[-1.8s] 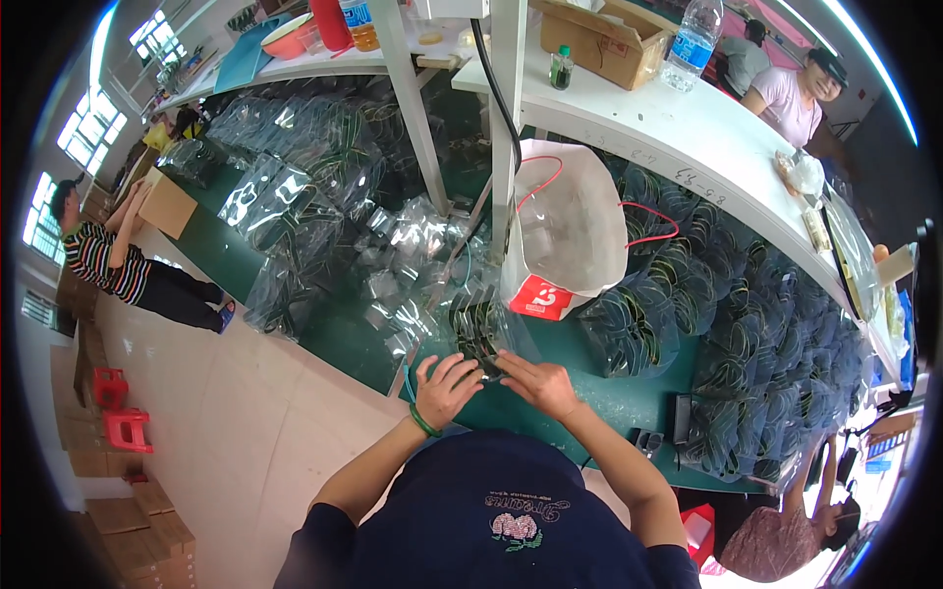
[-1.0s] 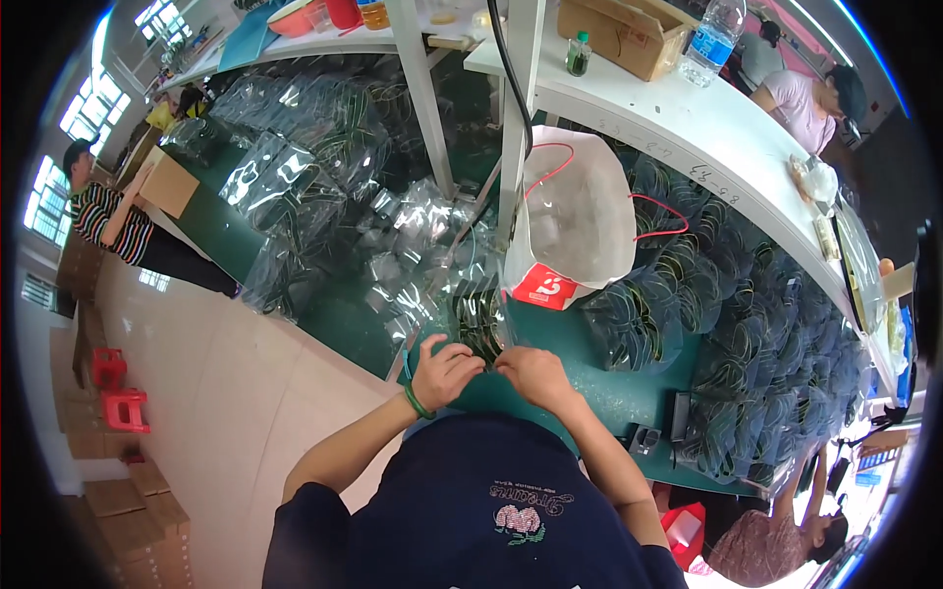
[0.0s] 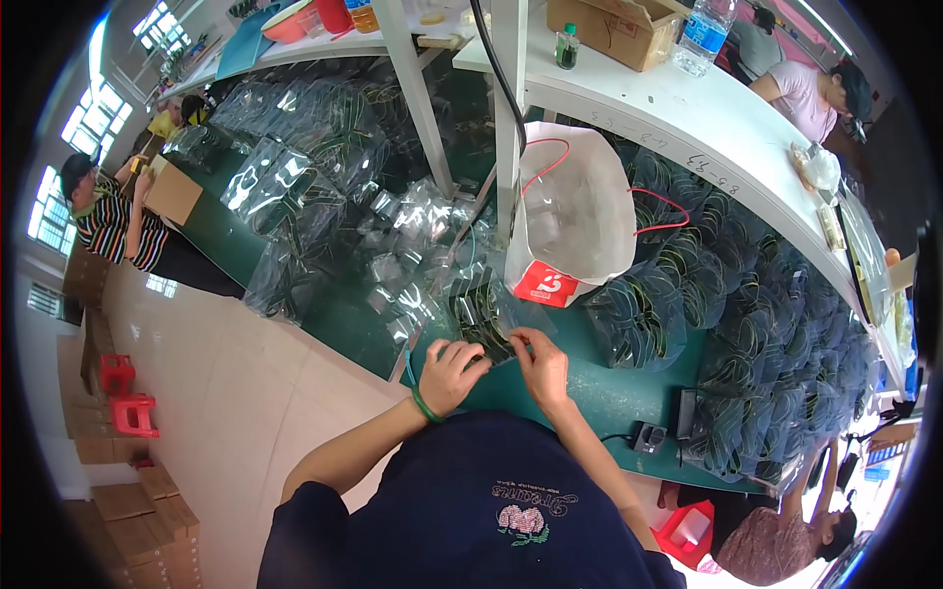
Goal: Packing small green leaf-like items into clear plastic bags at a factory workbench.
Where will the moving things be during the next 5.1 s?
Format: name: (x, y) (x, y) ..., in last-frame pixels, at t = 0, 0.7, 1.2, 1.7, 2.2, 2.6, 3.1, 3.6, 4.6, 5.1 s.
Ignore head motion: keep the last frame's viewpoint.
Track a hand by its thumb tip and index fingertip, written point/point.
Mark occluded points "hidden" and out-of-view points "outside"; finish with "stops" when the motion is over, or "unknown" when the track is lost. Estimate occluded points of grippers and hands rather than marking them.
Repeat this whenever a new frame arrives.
clear bag of green leaves: (480, 318) (479, 312) (478, 312) (476, 319) (520, 342) (523, 344) (525, 343) (533, 346) stops
left hand: (486, 370)/(489, 358) (486, 374)/(488, 352) (488, 370)/(487, 351) (479, 370)/(480, 359) (490, 398)/(494, 392) (492, 384)/(501, 382) (493, 389)/(509, 379) stops
right hand: (515, 342)/(517, 334) (509, 367)/(504, 342) (508, 364)/(503, 341) (502, 368)/(500, 343) (507, 404)/(507, 396) (518, 399)/(519, 389) (530, 408)/(531, 383) (573, 449)/(578, 420) unknown

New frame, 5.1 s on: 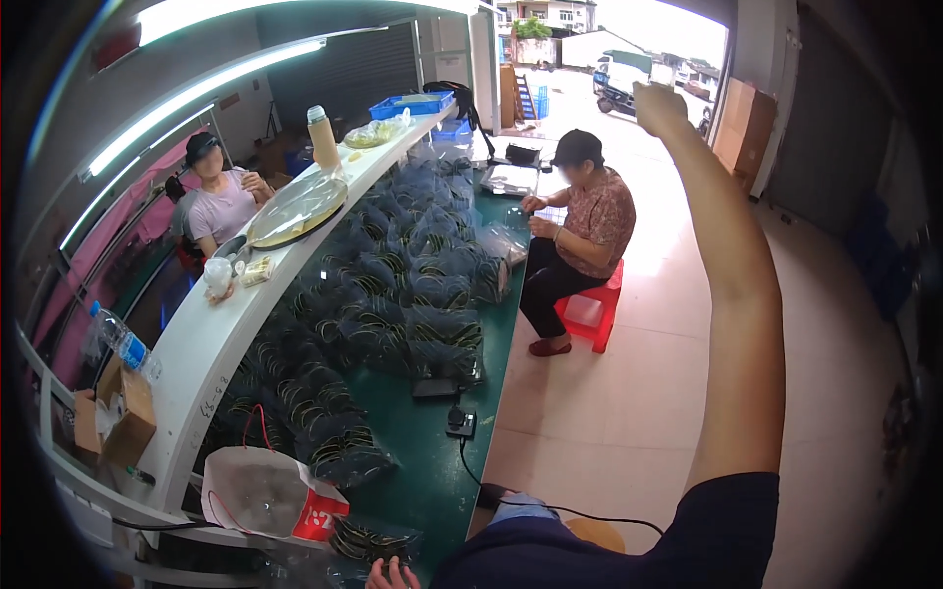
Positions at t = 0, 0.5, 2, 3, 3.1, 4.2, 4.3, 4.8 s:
right hand: (640, 108)/(638, 104) (602, 114)/(593, 95) (404, 549)/(376, 546) (401, 545)/(386, 543) (400, 543)/(386, 542) (405, 536)/(384, 539) stops

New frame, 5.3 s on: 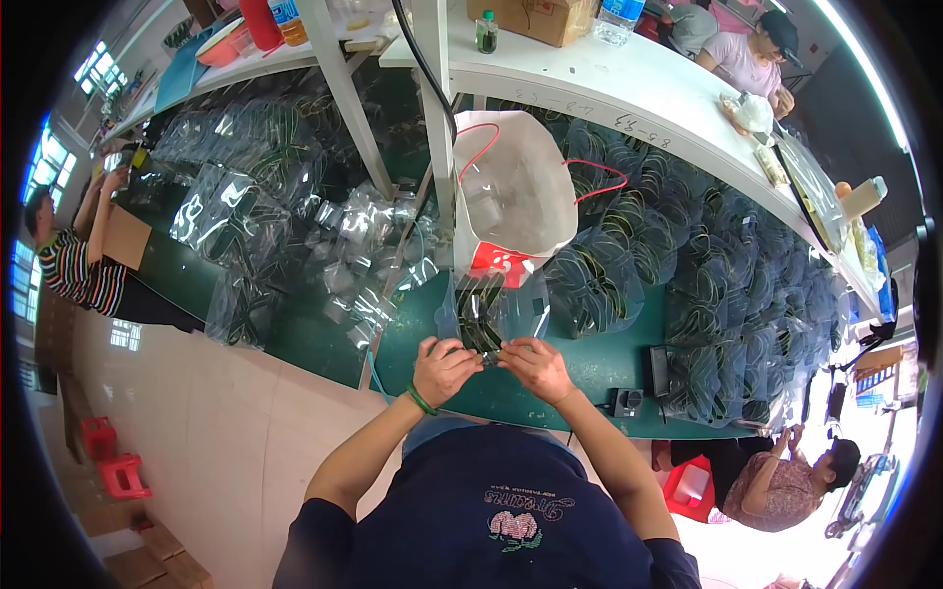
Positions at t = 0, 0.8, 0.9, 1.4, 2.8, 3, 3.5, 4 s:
clear bag of green leaves: (483, 314) (481, 315) (481, 317) (479, 347) (475, 359) stops
left hand: (479, 370)/(480, 357) (482, 372)/(482, 362) (481, 376)/(480, 359) (444, 344)/(442, 321) (468, 405)/(478, 378) stops
right hand: (503, 367)/(503, 353) (508, 377)/(497, 362) (512, 385)/(502, 372) (502, 396)/(491, 383) (499, 399)/(490, 374) unknown

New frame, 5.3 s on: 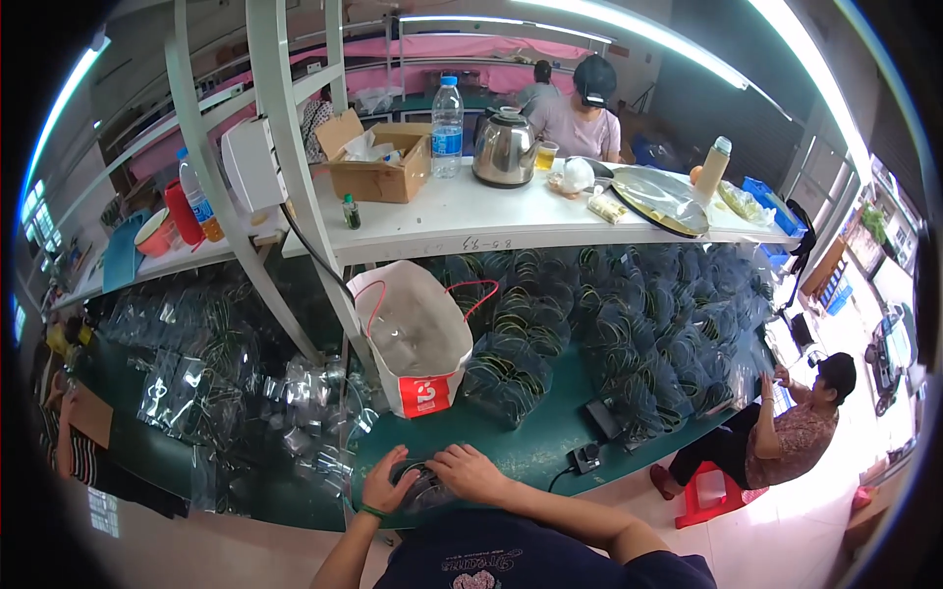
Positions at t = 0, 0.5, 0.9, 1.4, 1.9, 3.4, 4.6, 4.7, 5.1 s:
clear bag of green leaves: (424, 483) (438, 475) (446, 461) (456, 459) (454, 468) (462, 466) (457, 458) stops
left hand: (417, 474)/(399, 446) (403, 469)/(403, 462) (435, 518)/(429, 490) (413, 462)/(426, 430) (428, 486)/(427, 468) (441, 493)/(450, 482) (426, 484)/(441, 454) (431, 483)/(445, 445) (435, 480)/(452, 437)
right hand: (446, 476)/(434, 460) (447, 498)/(457, 492) (458, 468)/(454, 442) (680, 402)/(678, 362) (474, 497)/(473, 479) (461, 503)/(462, 480) (455, 491)/(460, 464) (455, 483)/(467, 451) (452, 474)/(465, 450)

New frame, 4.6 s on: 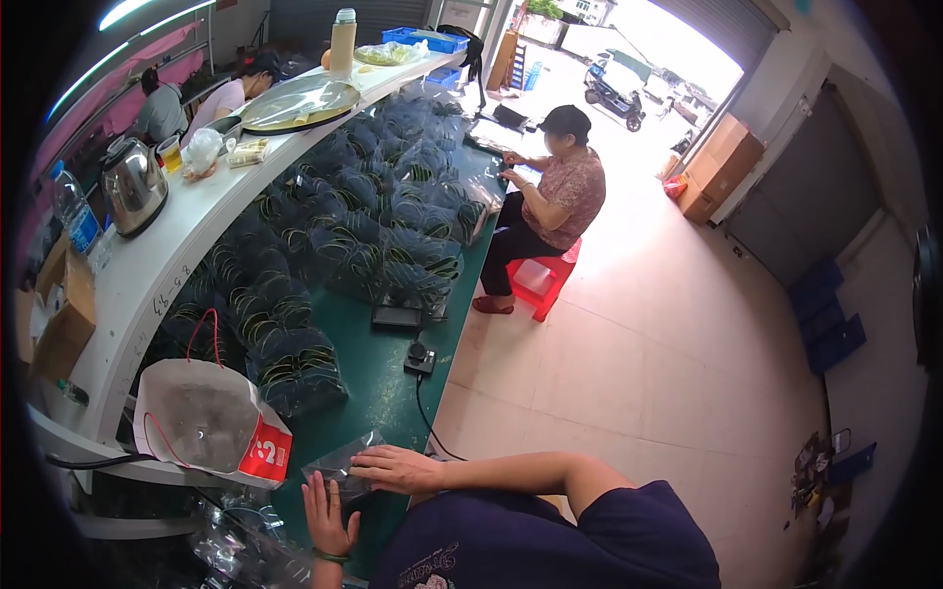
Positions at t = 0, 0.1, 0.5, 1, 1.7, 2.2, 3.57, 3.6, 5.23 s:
clear bag of green leaves: (345, 470) (343, 471) (345, 475) (357, 483) (362, 478) (362, 480) (306, 548) (299, 563) hidden
clear bag of green leaves: (299, 383) (299, 383) (299, 383) (299, 383) (299, 383) (299, 383) (299, 383) (299, 383) (319, 427)
left hand: (358, 511)/(334, 482) (359, 506)/(326, 473) (358, 500)/(322, 462) (377, 505)/(330, 477) (382, 503)/(334, 479) (386, 503)/(354, 477) (345, 567)/(290, 562) (342, 582)/(289, 585) (357, 569)/(339, 579)
right hand: (377, 490)/(352, 472) (370, 486)/(342, 458) (359, 482)/(342, 457) (362, 482)/(348, 460) (377, 488)/(370, 481) (375, 479)/(363, 468) (377, 417)/(368, 403) (373, 421)/(363, 407) (346, 408)/(342, 406)

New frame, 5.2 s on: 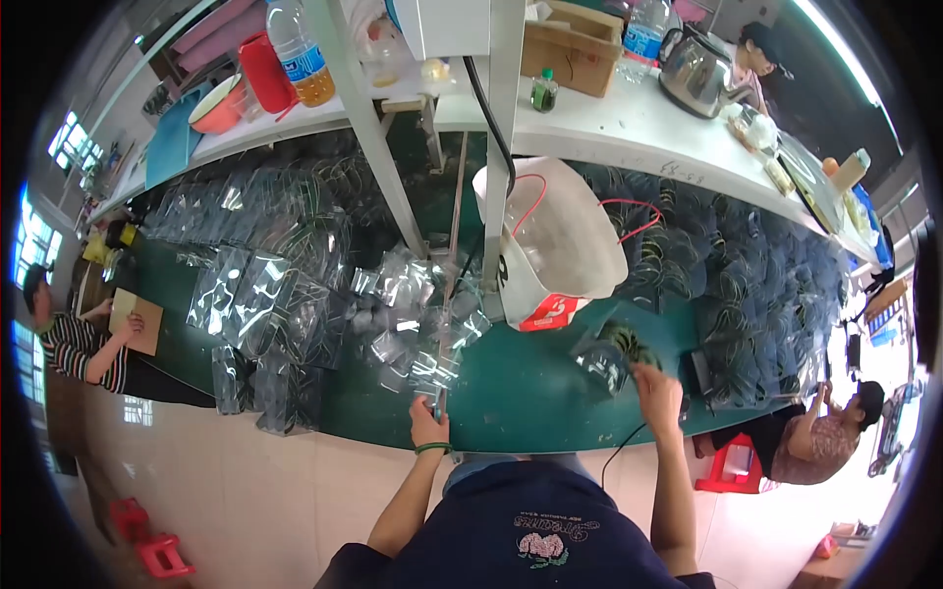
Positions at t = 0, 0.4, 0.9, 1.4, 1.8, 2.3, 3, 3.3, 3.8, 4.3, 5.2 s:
clear bag of green leaves: (617, 355) (617, 378) (621, 379) (624, 373) (583, 387) (597, 396) (597, 396) (597, 396) (597, 396) (598, 397) (584, 369)
teal plastic strip: (438, 408) (422, 316) (451, 204) (445, 189) stops
small clear plastic packet: hidden hidden hidden hidden hidden hidden (587, 348) (596, 372) (599, 385) (606, 388) (608, 389)
left hand: (446, 414)/(426, 399) (386, 329)/(390, 317) (450, 173)/(452, 163) (441, 222)/(449, 198) (568, 379)/(561, 344) (540, 377)/(537, 359) (586, 374)/(595, 349) (592, 393)/(600, 372) (577, 390)/(578, 377) (594, 399)/(596, 383) (591, 400)/(584, 388)
right hand: (640, 371)/(638, 365) (639, 398)/(637, 390) (637, 403)/(635, 396) (636, 406)/(632, 397) (585, 432)/(575, 409) (550, 281)/(549, 278) (626, 368)/(637, 339) (610, 393)/(620, 364) (622, 404)/(629, 382) (613, 395)/(621, 371) (629, 391)/(628, 372)

